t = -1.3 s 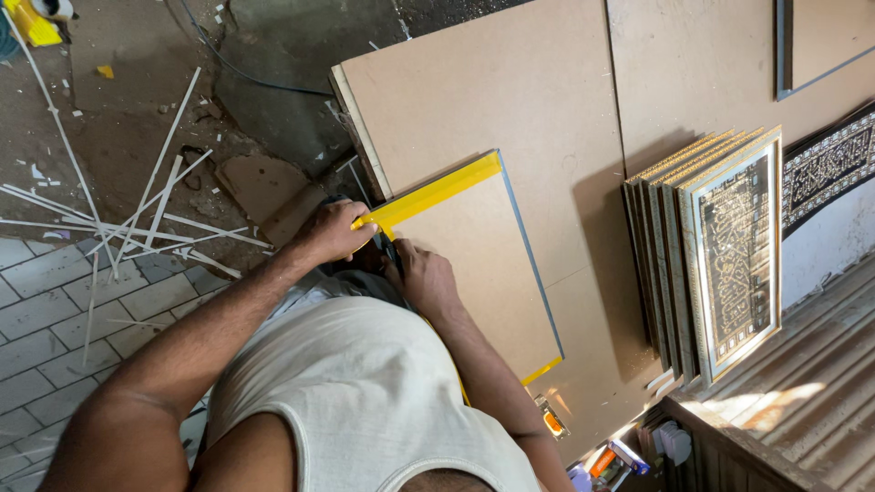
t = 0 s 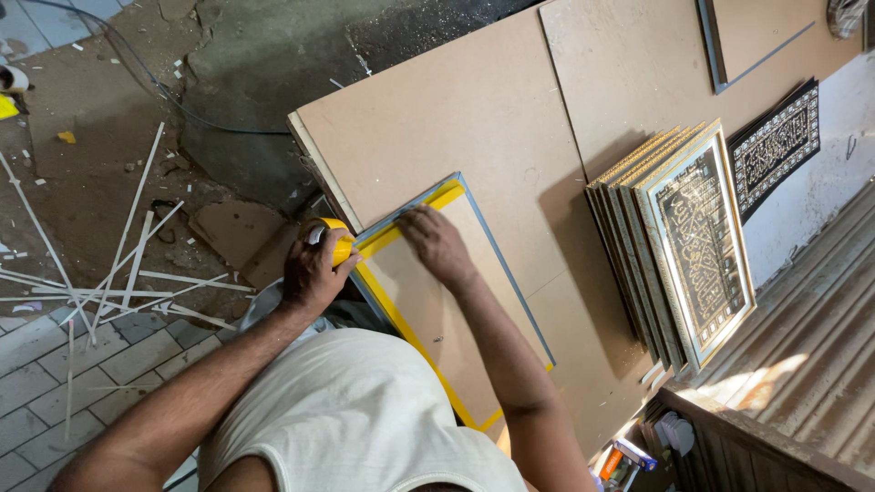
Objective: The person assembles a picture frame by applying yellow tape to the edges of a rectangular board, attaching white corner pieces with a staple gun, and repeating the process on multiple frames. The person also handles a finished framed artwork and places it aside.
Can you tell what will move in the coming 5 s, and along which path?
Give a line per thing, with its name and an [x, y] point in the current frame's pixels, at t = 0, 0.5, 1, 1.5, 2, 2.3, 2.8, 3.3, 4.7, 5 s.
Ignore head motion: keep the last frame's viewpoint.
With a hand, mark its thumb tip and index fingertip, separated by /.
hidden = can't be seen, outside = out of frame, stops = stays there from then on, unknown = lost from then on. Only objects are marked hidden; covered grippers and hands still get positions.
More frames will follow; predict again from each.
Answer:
roll of yellow tape: [331, 242] [329, 240] [422, 260] [526, 336] [525, 295] [510, 255] [509, 262] [513, 265] [479, 181] [476, 182]
left hand: [376, 244]/[361, 215] [375, 237]/[356, 203] [440, 269]/[438, 246] [519, 353]/[525, 332] [522, 315]/[523, 296] [506, 269]/[506, 252] [505, 268]/[504, 260] [511, 269]/[508, 262] [475, 199]/[477, 187] [470, 197]/[472, 188]
right hand: [402, 227]/[392, 211] [373, 239]/[382, 215] [441, 276]/[454, 259] [529, 342]/[534, 348] [563, 387]/[560, 392] [566, 382]/[564, 387] [569, 380]/[567, 387] [546, 351]/[570, 350] [553, 326]/[595, 350] [551, 327]/[593, 351]

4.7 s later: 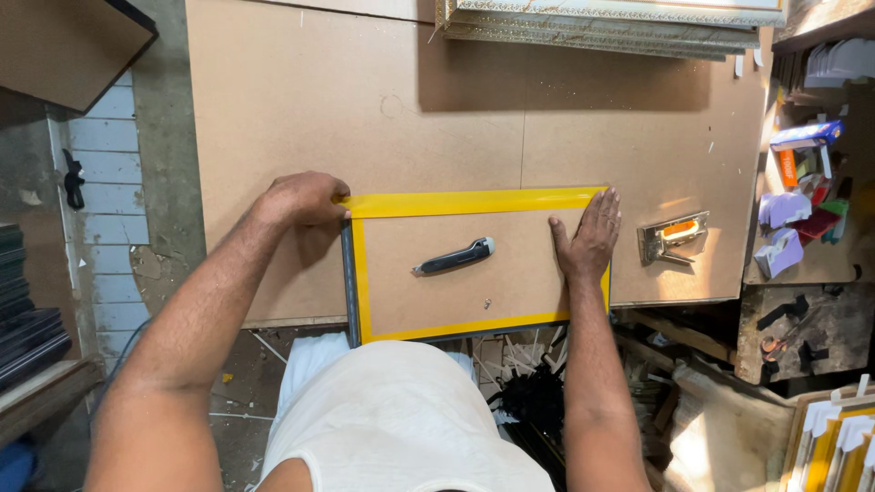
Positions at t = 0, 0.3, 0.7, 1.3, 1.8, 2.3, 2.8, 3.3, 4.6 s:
roll of yellow tape: [335, 206] [337, 205] [336, 203] [330, 202] [329, 202] [322, 204] [286, 180] [317, 185] [317, 185]
black utility knife: [454, 257] [454, 257] [454, 257] [444, 263] [348, 244] [354, 263] [396, 270] [440, 277] [440, 277]
left hand: [353, 218]/[350, 197] [352, 218]/[349, 199] [351, 219]/[344, 206] [347, 217]/[340, 205] [346, 215]/[344, 200] [330, 207]/[326, 195] [324, 192]/[337, 152] [413, 205]/[413, 194] [405, 198]/[402, 192]
right hand: [542, 204]/[607, 169] [542, 204]/[606, 171] [433, 218]/[507, 193] [426, 285]/[438, 243] [330, 245]/[353, 237] [338, 260]/[357, 261] [374, 242]/[374, 210] [505, 215]/[504, 194] [558, 192]/[567, 189]

